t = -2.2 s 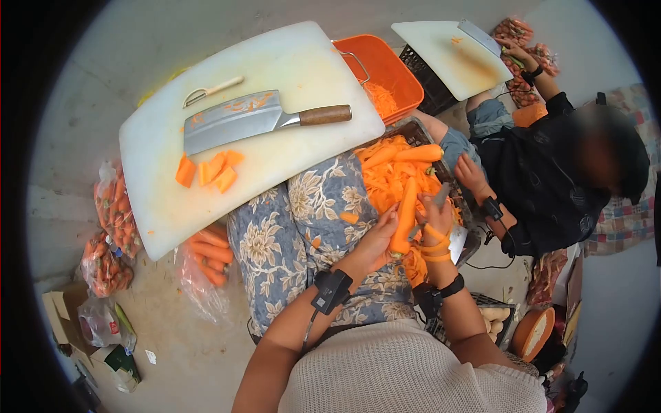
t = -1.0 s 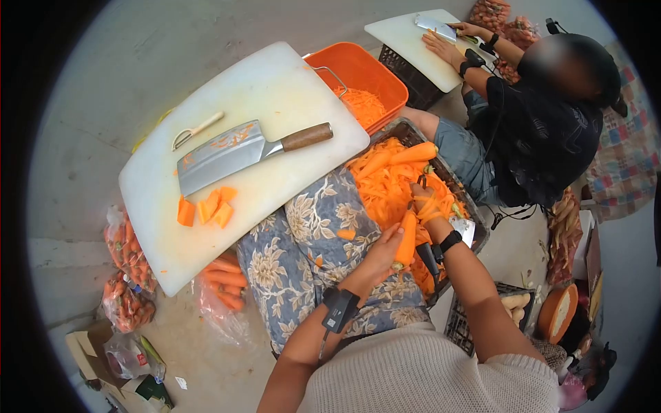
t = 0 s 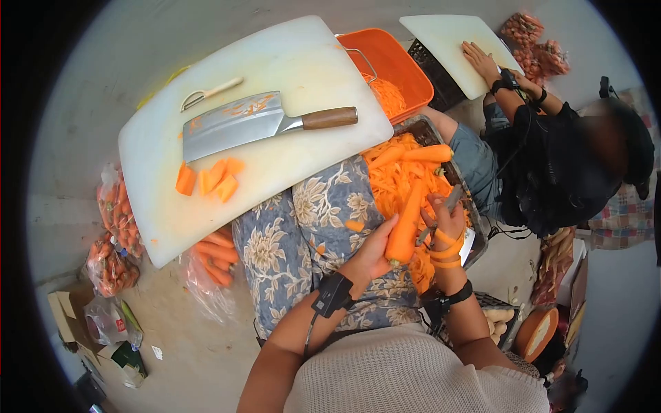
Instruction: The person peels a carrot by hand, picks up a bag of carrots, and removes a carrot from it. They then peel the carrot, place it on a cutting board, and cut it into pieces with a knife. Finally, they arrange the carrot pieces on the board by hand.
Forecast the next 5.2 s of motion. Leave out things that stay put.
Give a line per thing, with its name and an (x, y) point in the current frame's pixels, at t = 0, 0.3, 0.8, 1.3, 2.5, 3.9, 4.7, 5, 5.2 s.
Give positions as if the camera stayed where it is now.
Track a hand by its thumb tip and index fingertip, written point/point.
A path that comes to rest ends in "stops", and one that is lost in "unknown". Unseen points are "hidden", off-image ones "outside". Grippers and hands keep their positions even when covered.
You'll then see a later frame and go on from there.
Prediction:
dark metal peeler: (449, 204) (422, 205) (424, 198) (428, 191) (453, 213) hidden (420, 196) (420, 196) (424, 186)
right hand: (439, 200)/(441, 198) (407, 211)/(417, 208) (410, 203)/(417, 202) (417, 190)/(427, 196) (440, 213)/(440, 212) (428, 203)/(424, 204) (408, 200)/(416, 205) (408, 198)/(414, 203) (418, 184)/(421, 191)

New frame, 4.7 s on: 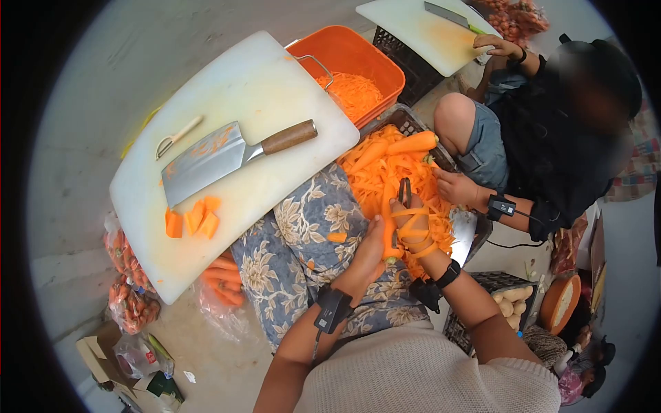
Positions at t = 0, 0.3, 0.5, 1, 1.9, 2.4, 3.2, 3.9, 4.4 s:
large peeled carrot: (388, 223) (389, 229) (396, 239) (400, 243) (382, 224) (395, 235) (395, 241) (383, 228) (397, 243)
dark metal peeler: (404, 193) (403, 193) (408, 180) (405, 186) (398, 200) (411, 179) (408, 194) (404, 211) (410, 186)
left hand: (375, 216)/(390, 215) (377, 217)/(389, 218) (381, 222)/(393, 225) (390, 229)/(402, 237) (370, 220)/(391, 219) (381, 221)/(393, 220) (380, 226)/(404, 237) (372, 222)/(394, 217) (379, 223)/(392, 223)
right hand: (392, 200)/(401, 203) (390, 197)/(399, 202) (402, 179)/(406, 186) (410, 178)/(413, 173) (384, 212)/(395, 204) (398, 180)/(403, 183) (416, 180)/(420, 182) (385, 221)/(396, 213) (397, 188)/(404, 195)

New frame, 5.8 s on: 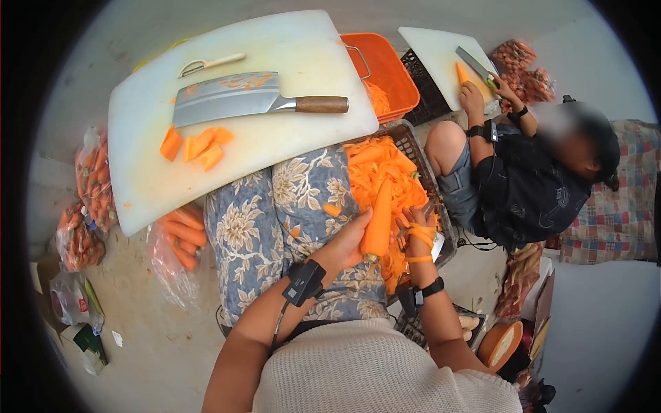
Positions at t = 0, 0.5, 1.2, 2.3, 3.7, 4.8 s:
large peeled carrot: (379, 220) (377, 215) (378, 235) (380, 219) (381, 237) (382, 222)
dark metal peeler: (427, 210) (402, 195) (404, 180) (432, 211) (407, 179) (413, 215)
right hand: (414, 208)/(415, 209) (388, 198)/(393, 203) (394, 176)/(399, 184) (424, 209)/(425, 207) (396, 177)/(401, 183) (400, 215)/(401, 213)

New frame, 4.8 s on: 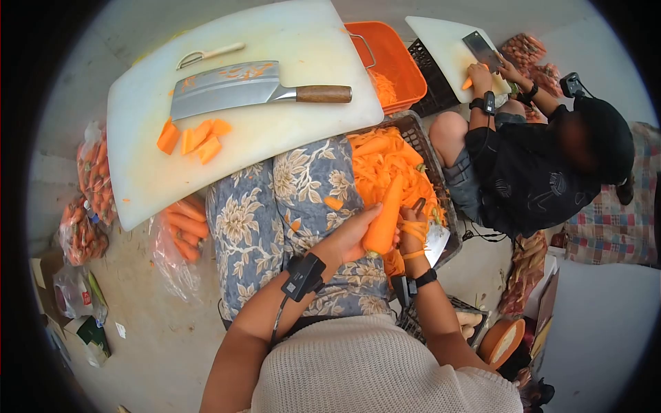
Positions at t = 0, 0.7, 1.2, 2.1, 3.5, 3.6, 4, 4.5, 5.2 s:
large peeled carrot: (385, 217) (383, 216) (386, 228) (382, 213) (382, 229) (384, 227) (389, 221) (383, 210) (381, 230)
dark metal peeler: (418, 209) (411, 190) (415, 174) hidden (409, 170) (413, 169) (422, 184) (433, 206) (413, 171)
left hand: (379, 205)/(394, 218) (382, 207)/(389, 203) (385, 213)/(389, 214) (373, 200)/(389, 211) (379, 206)/(387, 208) (380, 208)/(389, 212) (379, 206)/(390, 221) (371, 197)/(391, 214) (379, 208)/(389, 221)
right hand: (405, 209)/(406, 207) (397, 194)/(402, 195) (406, 172)/(409, 178) (412, 199)/(408, 200) (399, 167)/(404, 175) (405, 163)/(410, 170) (400, 187)/(405, 182) (423, 203)/(427, 199) (402, 167)/(411, 175)

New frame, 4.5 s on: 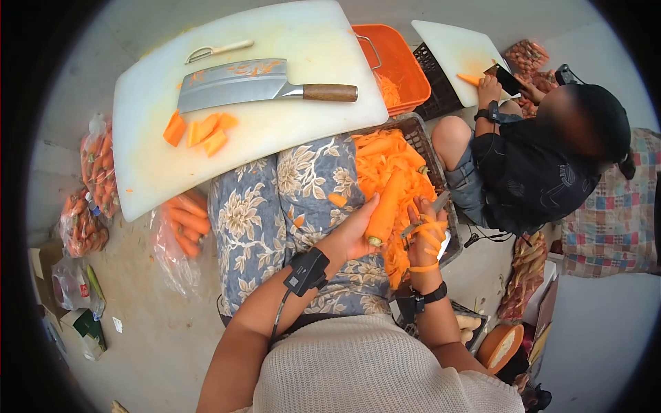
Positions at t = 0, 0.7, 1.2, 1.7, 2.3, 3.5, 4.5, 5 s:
large peeled carrot: (386, 209) (384, 228) (388, 226) (384, 214) (380, 218) (386, 228) (389, 211) (394, 214)
dark metal peeler: (436, 205) (416, 171) (417, 174) (414, 178) (409, 185) (416, 173) (425, 209) (426, 195)
left hand: (375, 195)/(394, 212) (382, 206)/(391, 220) (387, 209)/(394, 224) (378, 201)/(391, 217) (379, 202)/(392, 213) (383, 210)/(391, 227) (400, 221)/(395, 208) (400, 249)/(394, 211)
right hand: (426, 202)/(430, 199) (406, 167)/(414, 175) (411, 167)/(409, 176) (428, 182)/(424, 182) (393, 188)/(400, 192) (404, 168)/(405, 183) (416, 208)/(412, 205) (413, 196)/(418, 195)

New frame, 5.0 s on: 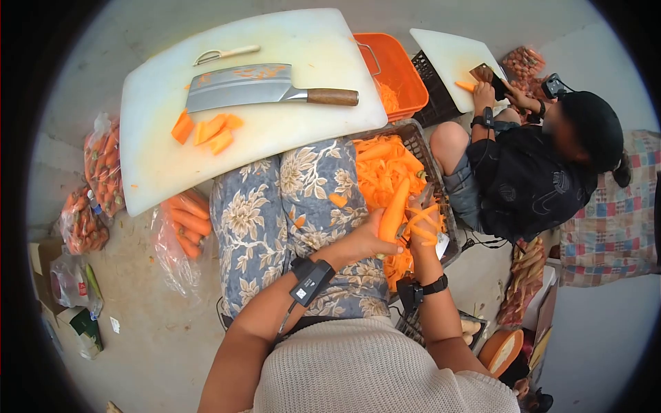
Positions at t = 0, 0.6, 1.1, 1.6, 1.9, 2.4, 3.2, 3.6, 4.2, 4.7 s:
large peeled carrot: (393, 215) (390, 226) (406, 228) (397, 207) (398, 204) (397, 206) (388, 205) (353, 177) (125, 91) (137, 103)
dark metal peeler: (424, 197) (421, 181) (438, 185) (457, 190) (428, 216) (388, 250) hidden hidden hidden hidden
left hand: (399, 249)/(393, 213) (395, 252)/(392, 221) (396, 265)/(403, 231) (394, 220)/(402, 213) (393, 214)/(403, 214) (393, 215)/(402, 212) (390, 211)/(397, 212) (351, 190)/(362, 181) (130, 110)/(111, 93) (150, 122)/(123, 110)
right hand: (412, 198)/(416, 197) (413, 178)/(416, 186) (405, 224)/(410, 222) (443, 192)/(455, 190) (407, 239)/(413, 233) (391, 259)/(392, 254) (406, 230)/(417, 219) (385, 183)/(394, 165) (281, 104)/(295, 78) (285, 107)/(298, 81)

